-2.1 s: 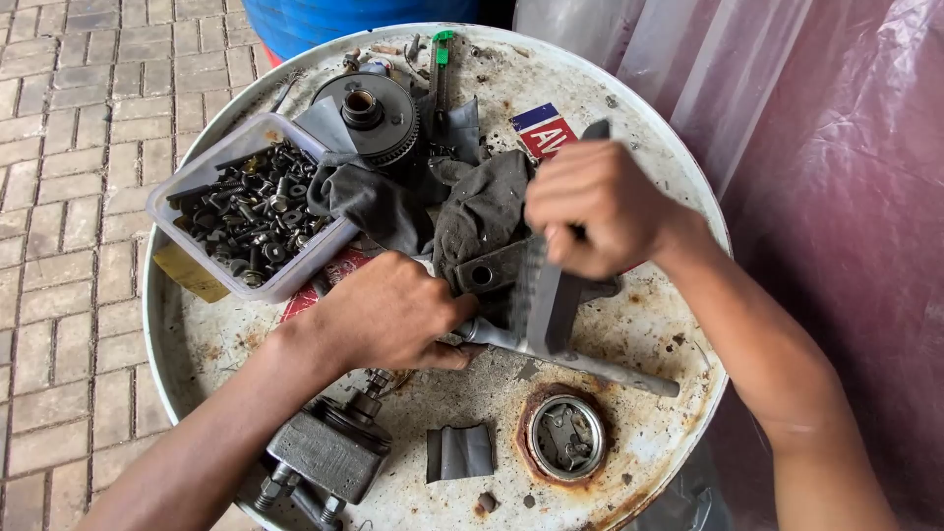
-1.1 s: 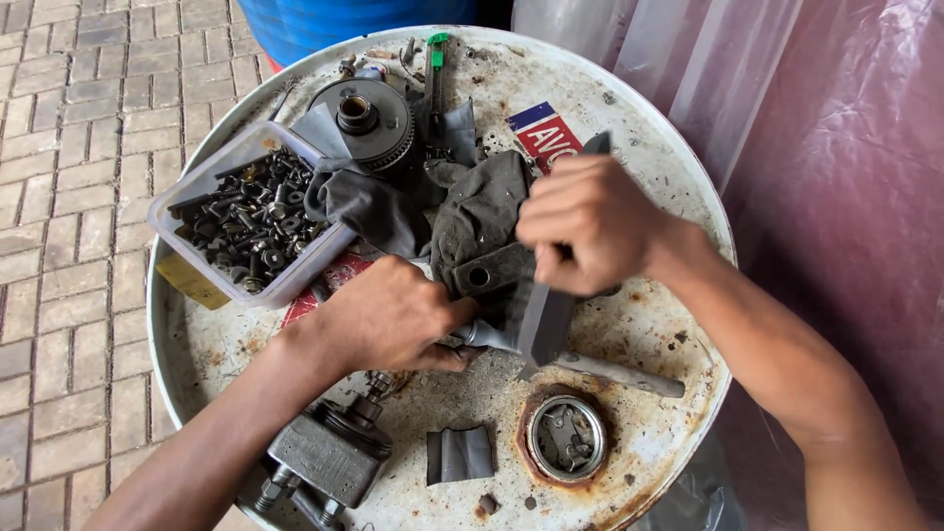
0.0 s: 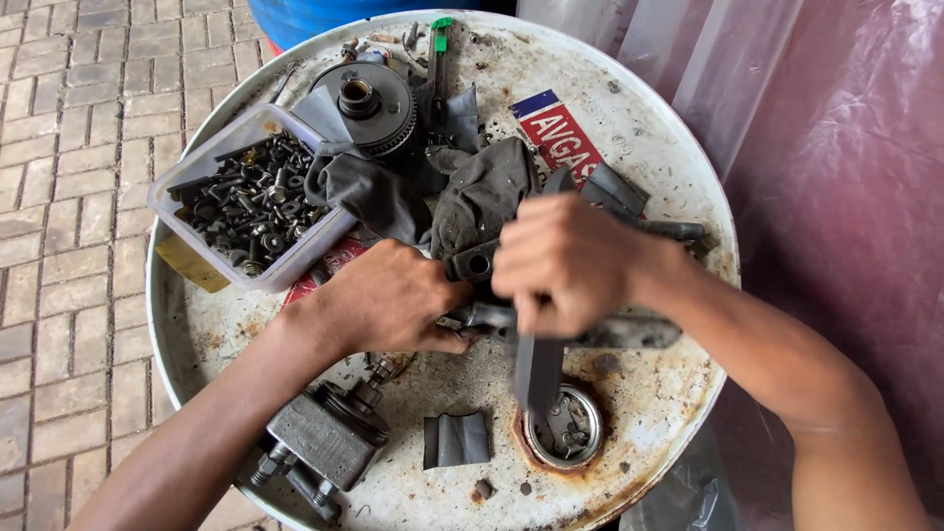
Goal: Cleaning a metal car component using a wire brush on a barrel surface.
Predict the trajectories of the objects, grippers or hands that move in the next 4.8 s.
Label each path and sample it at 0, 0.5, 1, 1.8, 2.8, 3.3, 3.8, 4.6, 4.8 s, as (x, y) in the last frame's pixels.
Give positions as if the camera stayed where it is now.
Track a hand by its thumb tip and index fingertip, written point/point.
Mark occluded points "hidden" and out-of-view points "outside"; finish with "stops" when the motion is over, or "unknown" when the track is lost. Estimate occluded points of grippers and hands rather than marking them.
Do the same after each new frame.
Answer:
dark-handled wire brush: (546, 295) (567, 243) (538, 318) (543, 307) (572, 234) (538, 333) (537, 361) (541, 335) (556, 270)
long metal lever with holes: (501, 317) (504, 324) (496, 323) (498, 328) (507, 343) (495, 341) (477, 332) (495, 339) (499, 336)
right hand: (528, 296)/(546, 294) (547, 230)/(567, 233) (508, 321)/(534, 314) (511, 312)/(541, 308) (561, 204)/(579, 221) (517, 314)/(538, 318) (514, 355)/(534, 351) (515, 324)/(539, 327) (537, 257)/(562, 259)

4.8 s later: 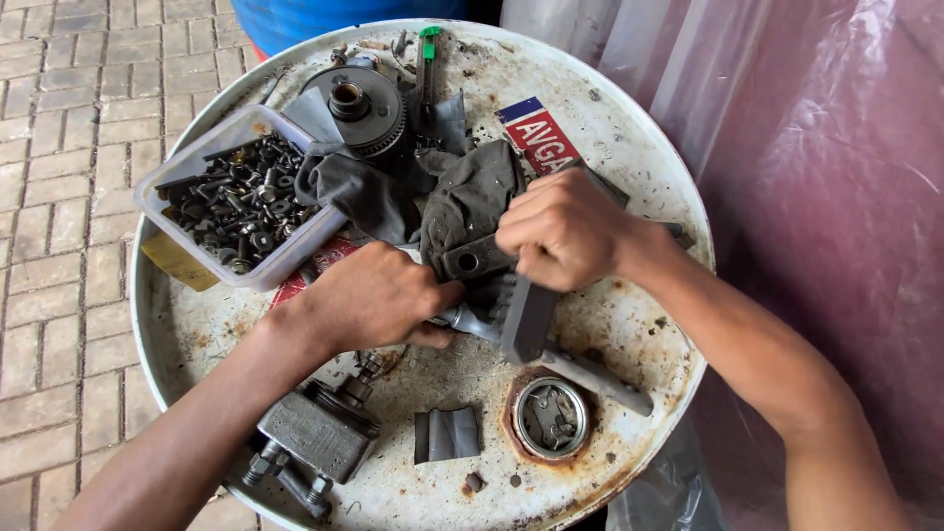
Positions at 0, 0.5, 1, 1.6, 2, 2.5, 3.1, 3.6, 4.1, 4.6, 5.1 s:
dark-handled wire brush: (544, 265) (535, 305) (530, 322) (537, 286) (540, 339) (549, 299) (546, 319) (529, 315) (539, 251) (545, 247) (530, 294)
left hand: (456, 347)/(430, 304) (450, 350)/(423, 306) (449, 352)/(424, 309) (454, 353)/(430, 299) (455, 352)/(432, 299) (447, 352)/(416, 301) stops
right hand: (527, 252)/(550, 255) (515, 304)/(531, 306) (501, 319)/(523, 316) (521, 282)/(539, 286) (512, 329)/(534, 332) (535, 279)/(561, 283) (520, 299)/(544, 308) (508, 310)/(529, 314) (519, 238)/(545, 237) (534, 233)/(551, 237) (510, 293)/(532, 288)

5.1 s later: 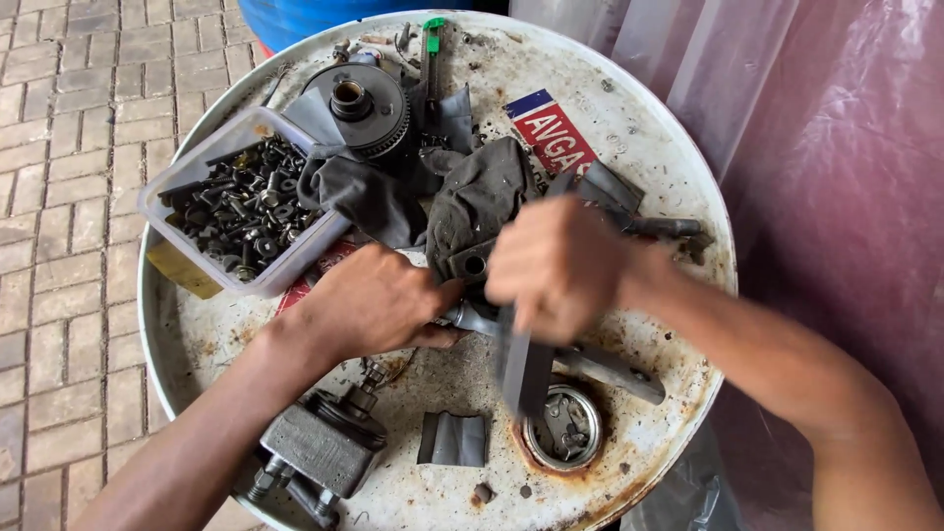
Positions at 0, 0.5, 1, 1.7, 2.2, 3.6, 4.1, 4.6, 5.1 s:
dark-handled wire brush: (538, 302) (535, 323) (562, 238) (564, 277) (526, 225) (536, 252) (575, 211) (522, 269) (517, 288)
left hand: (451, 354)/(414, 307) (450, 352)/(418, 307) (449, 352)/(419, 309) (465, 349)/(416, 329) (469, 327)/(414, 322) (453, 360)/(408, 315) (445, 362)/(418, 310) (451, 361)/(417, 311) (453, 355)/(416, 313)
right hand: (517, 302)/(541, 295) (515, 321)/(534, 321) (550, 224)/(567, 226) (547, 253)/(548, 268) (499, 226)/(520, 221) (513, 253)/(536, 248) (566, 188)/(577, 196) (499, 266)/(527, 264) (493, 291)/(517, 284)

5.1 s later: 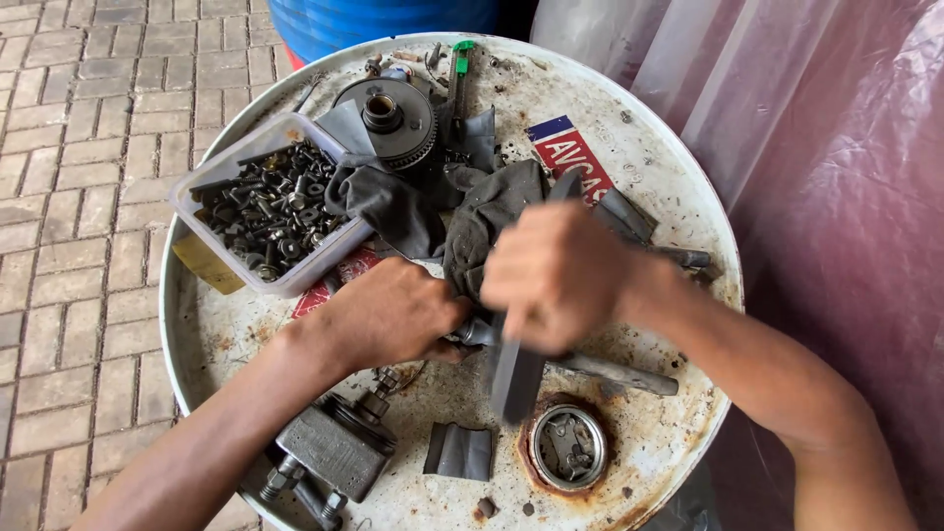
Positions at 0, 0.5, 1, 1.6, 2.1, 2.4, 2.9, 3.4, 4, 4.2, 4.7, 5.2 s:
dark-handled wire brush: (535, 305) (535, 286) (521, 344) (595, 194) (577, 224) (581, 218) (574, 223) (565, 244) (542, 326) (541, 291) (556, 304) (536, 377)
long metal lever with holes: (490, 336) (487, 334) (464, 337) (511, 341) (509, 350) (506, 349) (512, 351) (502, 347) (493, 346) (492, 347) (500, 356) (476, 354)
left hand: (465, 367)/(430, 322) (462, 366)/(427, 326) (465, 366)/(425, 326) (459, 360)/(426, 323) (470, 371)/(444, 318) (473, 374)/(446, 317) (466, 375)/(430, 328) (474, 362)/(439, 328) (464, 368)/(461, 326) (458, 363)/(456, 330) (465, 372)/(463, 337) (451, 372)/(451, 347)
right hand: (512, 306)/(536, 301) (518, 282)/(537, 283) (496, 351)/(517, 347) (598, 155)/(609, 187) (559, 188)/(586, 211) (567, 184)/(592, 206) (554, 196)/(580, 208) (546, 218)/(572, 232) (528, 383)/(530, 322) (520, 342)/(548, 288) (530, 333)/(557, 294) (506, 417)/(529, 361)

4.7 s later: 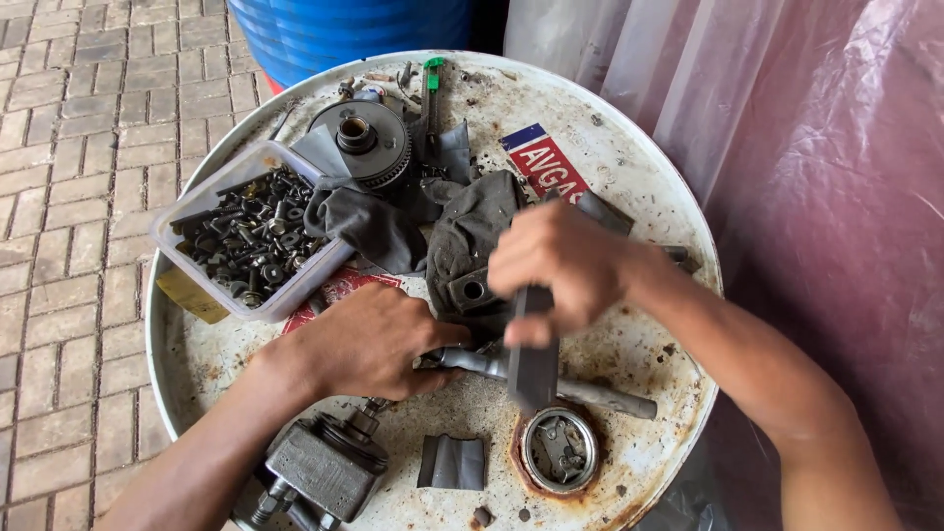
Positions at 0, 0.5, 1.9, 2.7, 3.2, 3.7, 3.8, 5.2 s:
dark-handled wire brush: (535, 310) (520, 383) (523, 291) (517, 321) (512, 359) (517, 303) (517, 306) (524, 313)
long metal lever with holes: (487, 364) (462, 364) (471, 358) (469, 358) (454, 359) (472, 357) (472, 359) (478, 361)
left hand: (452, 383)/(449, 348) (438, 384)/(437, 360) (428, 388)/(448, 343) (431, 386)/(446, 340) (429, 386)/(447, 340) (430, 389)/(446, 339) (432, 390)/(446, 337) (441, 388)/(451, 347)
right hand: (511, 340)/(537, 299) (492, 425)/(514, 367) (503, 318)/(526, 287) (498, 366)/(522, 325) (488, 419)/(506, 369) (497, 350)/(514, 307) (500, 358)/(524, 315) (510, 349)/(527, 310)

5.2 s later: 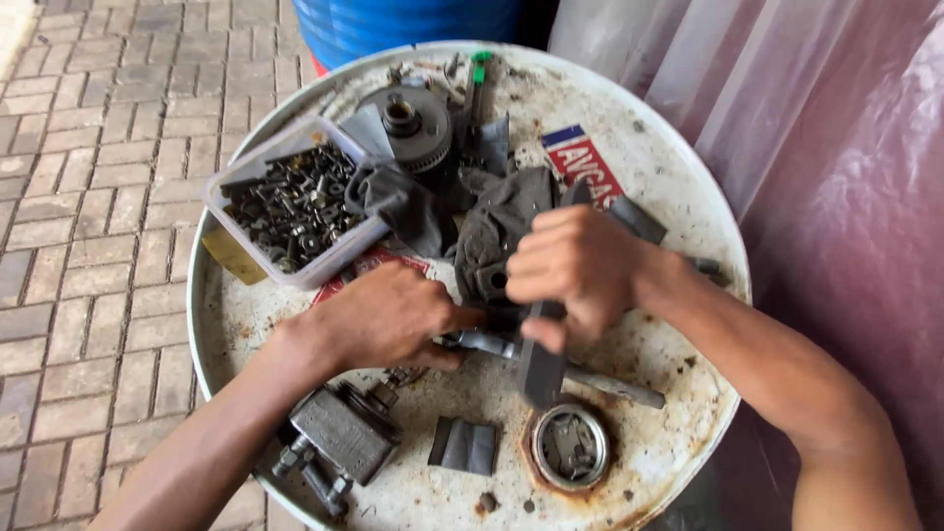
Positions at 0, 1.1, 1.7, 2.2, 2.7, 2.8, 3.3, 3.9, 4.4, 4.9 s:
dark-handled wire brush: (552, 302) (547, 319) (543, 363) (551, 287) (551, 311) (539, 353) (550, 279) (528, 343) (531, 337) (543, 278)
long metal lever with holes: (500, 347) (498, 346) (482, 345) (500, 345) (498, 348) (482, 344) (497, 343) (477, 342) (486, 341) (497, 342)
left hand: (462, 369)/(474, 330) (459, 373)/(469, 328) (458, 373)/(473, 321) (458, 371)/(466, 328) (455, 368)/(463, 328) (452, 372)/(460, 319) (460, 370)/(463, 323) (458, 372)/(456, 320) (461, 371)/(456, 333) (460, 366)/(444, 331)
right hand: (535, 335)/(554, 300) (521, 345)/(556, 328) (515, 421)/(543, 370) (533, 313)/(550, 288) (536, 350)/(556, 321) (508, 410)/(538, 361) (518, 315)/(559, 303) (501, 394)/(538, 355) (507, 358)/(543, 340) (523, 293)/(552, 285)

